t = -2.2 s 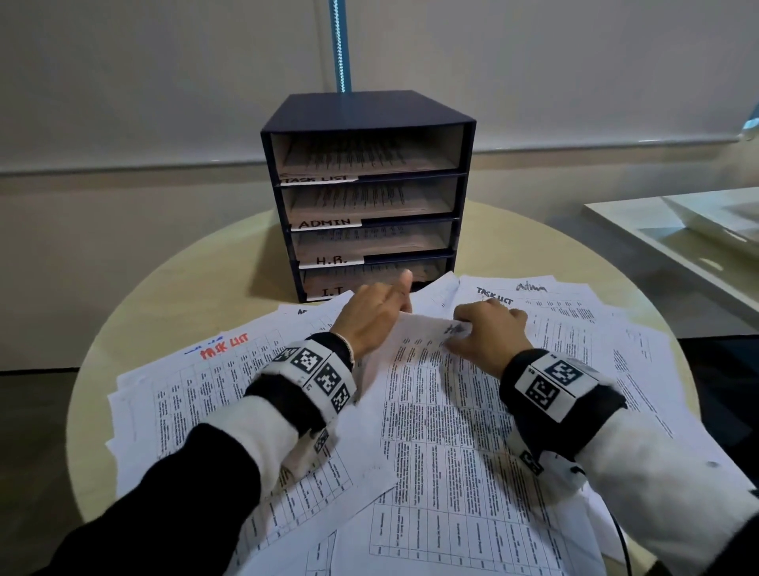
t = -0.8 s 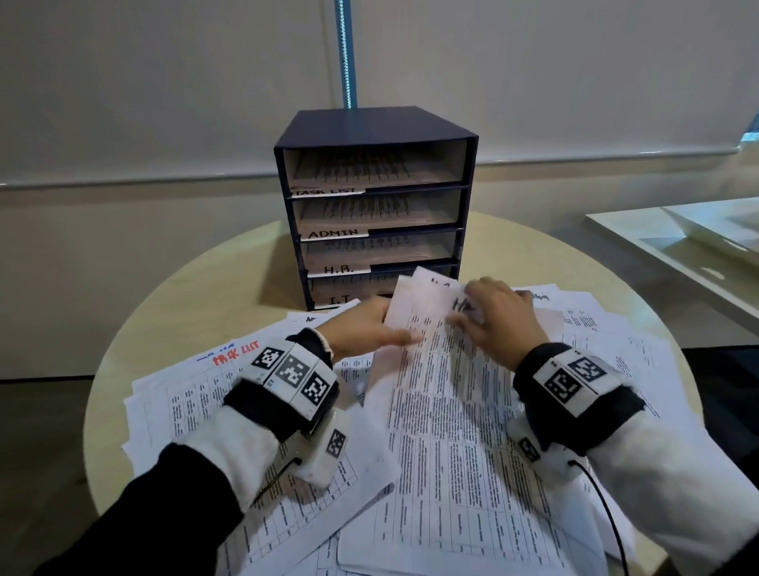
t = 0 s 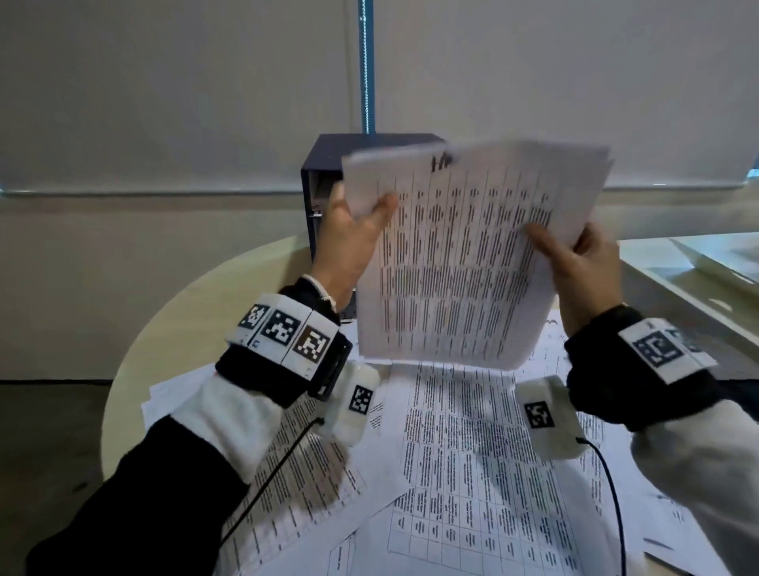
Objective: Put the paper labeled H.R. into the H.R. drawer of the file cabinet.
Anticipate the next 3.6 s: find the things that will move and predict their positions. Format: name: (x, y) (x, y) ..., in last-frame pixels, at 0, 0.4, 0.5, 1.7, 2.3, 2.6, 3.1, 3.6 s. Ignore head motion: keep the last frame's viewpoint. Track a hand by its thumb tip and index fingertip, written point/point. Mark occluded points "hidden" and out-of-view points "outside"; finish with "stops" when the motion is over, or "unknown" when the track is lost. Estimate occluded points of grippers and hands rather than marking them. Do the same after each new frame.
printed sheets labeled H.R.: (463, 255) (438, 308) (429, 334) (398, 266) stops
left hand: (394, 192)/(380, 182) (369, 247)/(374, 248) (364, 278)/(370, 276) (357, 258)/(361, 268) (367, 298)/(349, 288) (376, 302)/(350, 290) (398, 307)/(378, 315) (424, 368)/(415, 341)
right hand: (525, 226)/(534, 206) (506, 256)/(519, 227) (494, 288)/(505, 251) (450, 273)/(444, 263) (434, 272)/(430, 272) (419, 279)/(421, 283) (447, 297)/(443, 302) (460, 360)/(455, 363)

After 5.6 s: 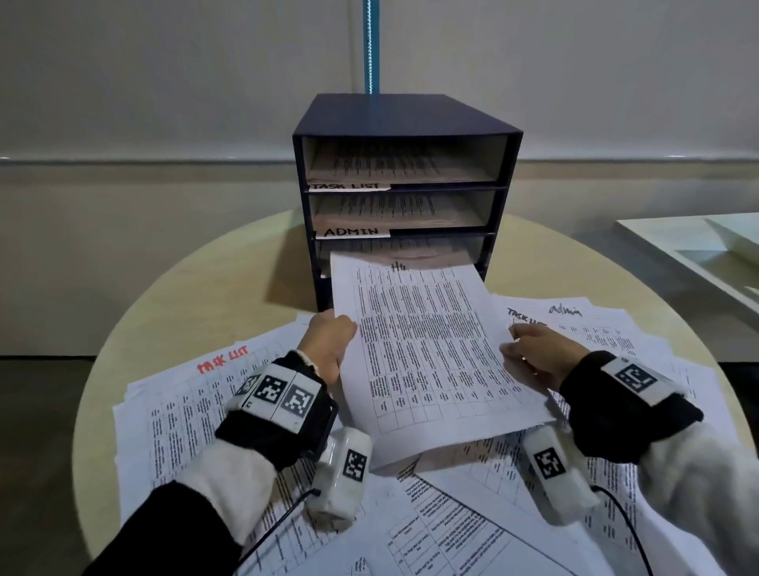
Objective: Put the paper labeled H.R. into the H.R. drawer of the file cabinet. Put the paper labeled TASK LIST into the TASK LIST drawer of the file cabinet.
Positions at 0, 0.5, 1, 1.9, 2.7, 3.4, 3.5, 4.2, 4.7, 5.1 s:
printed sheets labeled H.R.: (427, 338) (415, 298) (412, 276) (392, 255) (396, 254) (396, 254) (396, 254) (396, 254) (396, 254) hidden
bunch of sheets labeled TASK LIST: (225, 422) (225, 422) (225, 422) (225, 422) (225, 422) (244, 494) (251, 502) (430, 462) (485, 428) (478, 471)
left hand: (350, 330)/(363, 324) (350, 266)/(361, 269) (357, 291)/(367, 282) (334, 253)/(343, 254) (308, 283)/(317, 292) (262, 388)/(231, 346) (264, 390)/(235, 357) (336, 310)/(329, 309) (333, 318)/(332, 327) (328, 299)/(338, 303)
right hand: (510, 351)/(515, 353) (506, 318)/(492, 307) (502, 296)/(501, 290) (444, 250)/(457, 243) (412, 274)/(412, 282) (353, 427)/(350, 415) (349, 431)/(351, 404) (480, 346)/(468, 327) (563, 347)/(546, 338) (554, 399)/(547, 377)

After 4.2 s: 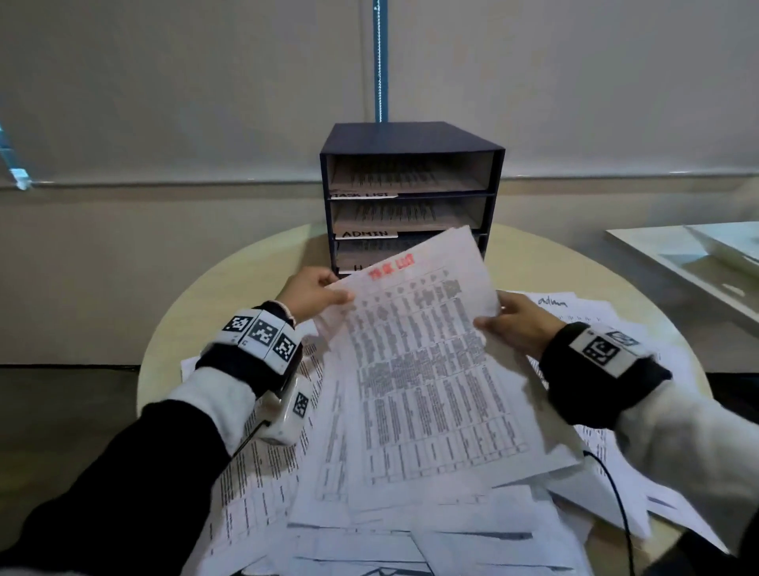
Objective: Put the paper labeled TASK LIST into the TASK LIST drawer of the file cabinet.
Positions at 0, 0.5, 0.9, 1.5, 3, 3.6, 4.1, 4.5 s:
bunch of sheets labeled TASK LIST: (427, 374) (466, 364) (454, 378) (451, 363) (447, 287) (432, 298) (418, 302) (431, 280)
left hand: (354, 292)/(348, 290) (350, 304)/(350, 309) (346, 286)/(355, 287) (397, 294)/(388, 290) (397, 199)/(399, 220) (402, 178)/(418, 201) (382, 235)/(385, 232) (359, 227)/(352, 209)
right hand: (473, 321)/(463, 307) (545, 325)/(529, 316) (528, 350)/(526, 339) (518, 325)/(505, 287) (445, 188)/(453, 189) (436, 223)/(437, 216) (427, 228)/(450, 172) (494, 265)/(500, 243)

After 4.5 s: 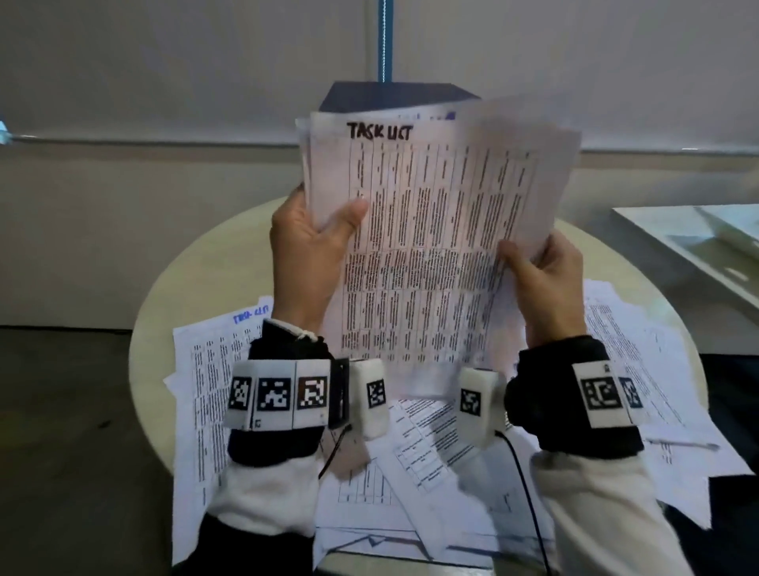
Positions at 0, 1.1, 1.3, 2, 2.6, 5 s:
bunch of sheets labeled TASK LIST: (433, 255) (397, 327) (400, 326) (398, 316) (432, 243) (419, 163)
left hand: (358, 195)/(350, 175) (238, 283)/(232, 287) (244, 325)/(238, 312) (268, 241)/(272, 244) (365, 207)/(362, 201) (350, 160)/(363, 167)
right hand: (499, 241)/(506, 217) (473, 276)/(459, 260) (478, 286)/(463, 268) (473, 293)/(464, 271) (519, 218)/(535, 214) (503, 199)/(503, 190)

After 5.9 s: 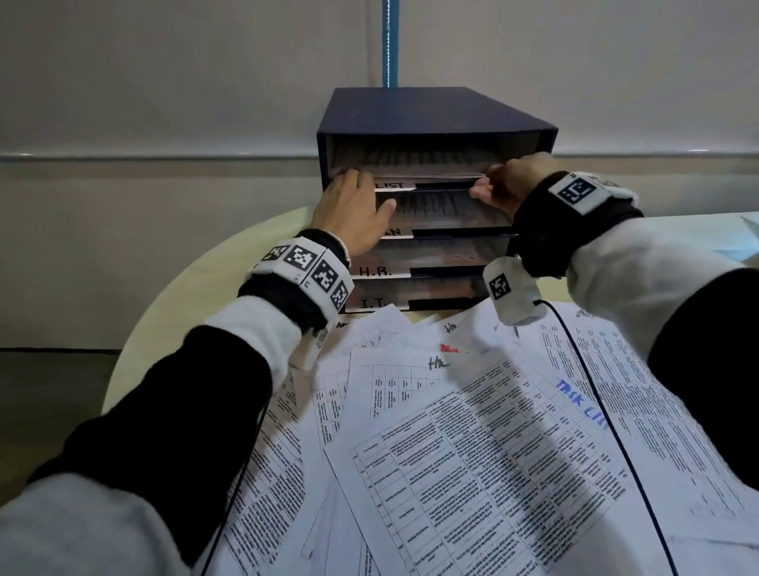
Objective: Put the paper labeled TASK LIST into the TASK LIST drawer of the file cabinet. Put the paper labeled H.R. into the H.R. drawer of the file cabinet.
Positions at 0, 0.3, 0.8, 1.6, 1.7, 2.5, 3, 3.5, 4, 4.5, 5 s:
bunch of sheets labeled TASK LIST: (417, 160) (424, 164) (429, 172) (429, 172) (429, 172) hidden hidden hidden hidden hidden hidden
sheet labeled TASK LIST in blue: (492, 475) (492, 475) (492, 475) (488, 496) (487, 497) (448, 275) (452, 185) (427, 164) (415, 163) (417, 166) (422, 166)
left hand: (392, 195)/(367, 180) (406, 218)/(370, 188) (462, 328)/(431, 340) (488, 402)/(469, 378) (477, 400)/(474, 402) (383, 240)/(385, 242) (390, 206)/(397, 209) (373, 174)/(375, 179) (394, 193)/(368, 180) (406, 223)/(379, 187) (392, 400)/(372, 344)
right hand: (496, 168)/(487, 171) (480, 180)/(491, 196) (533, 321)/(528, 331) (562, 397)/(570, 397) (551, 387)/(562, 388) (546, 318)/(526, 306) (536, 198)/(543, 191) (504, 185)/(507, 176) (469, 135)/(470, 161) (475, 184)/(482, 196) (476, 361)/(471, 344)

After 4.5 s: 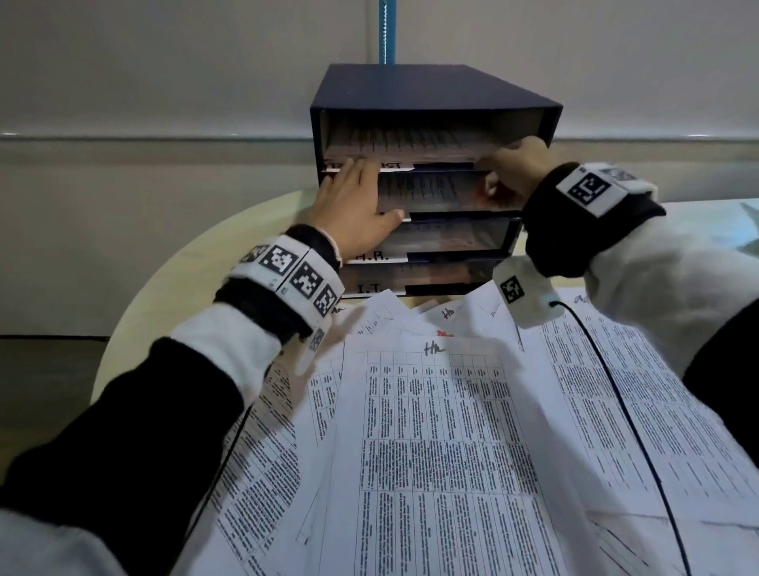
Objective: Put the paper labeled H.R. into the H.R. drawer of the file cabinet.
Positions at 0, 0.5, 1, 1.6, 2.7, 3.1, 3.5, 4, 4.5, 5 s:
printed sheets labeled H.R.: (445, 463) (445, 463) (445, 463) (453, 481) (433, 371) (428, 325) (417, 327) (422, 306) (409, 245) (417, 241)
left hand: (403, 205)/(375, 167) (387, 386)/(368, 330) (367, 336)/(374, 343) (399, 305)/(410, 346) (412, 294)/(405, 302) (370, 273)/(365, 277) (366, 286)/(368, 290) (367, 275)/(380, 284) (356, 260)/(361, 262) (391, 269)/(371, 258)
right hand: (475, 165)/(482, 177) (473, 346)/(468, 329) (465, 402)/(457, 323) (464, 395)/(479, 396) (511, 328)/(501, 331) (495, 349)/(495, 348) (495, 363)/(500, 360) (508, 330)/(486, 327) (469, 248)/(466, 248) (472, 235)/(470, 232)

